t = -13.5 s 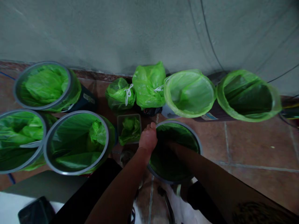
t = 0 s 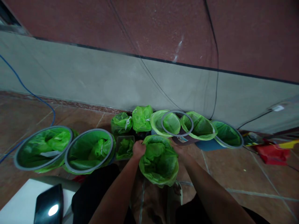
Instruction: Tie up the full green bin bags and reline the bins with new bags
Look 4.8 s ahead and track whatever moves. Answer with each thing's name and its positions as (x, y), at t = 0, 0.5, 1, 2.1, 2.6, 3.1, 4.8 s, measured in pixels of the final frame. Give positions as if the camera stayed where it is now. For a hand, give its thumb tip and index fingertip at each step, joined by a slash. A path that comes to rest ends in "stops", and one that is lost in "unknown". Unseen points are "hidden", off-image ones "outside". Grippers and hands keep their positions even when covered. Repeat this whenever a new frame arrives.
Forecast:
left hand: (143, 146)/(145, 146) (135, 144)/(136, 142) (150, 145)/(151, 136) (153, 141)/(156, 139) (157, 141)/(158, 138) (154, 141)/(156, 139) (155, 135)/(157, 135)

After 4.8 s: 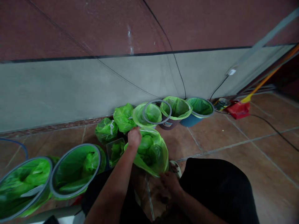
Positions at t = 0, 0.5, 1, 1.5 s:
full green drawstring bin bag: (150, 151) (148, 142) (148, 143) (149, 145)
left hand: (137, 131)/(140, 130) (123, 130)/(123, 130) (129, 135)/(127, 138) (141, 136)/(138, 140)

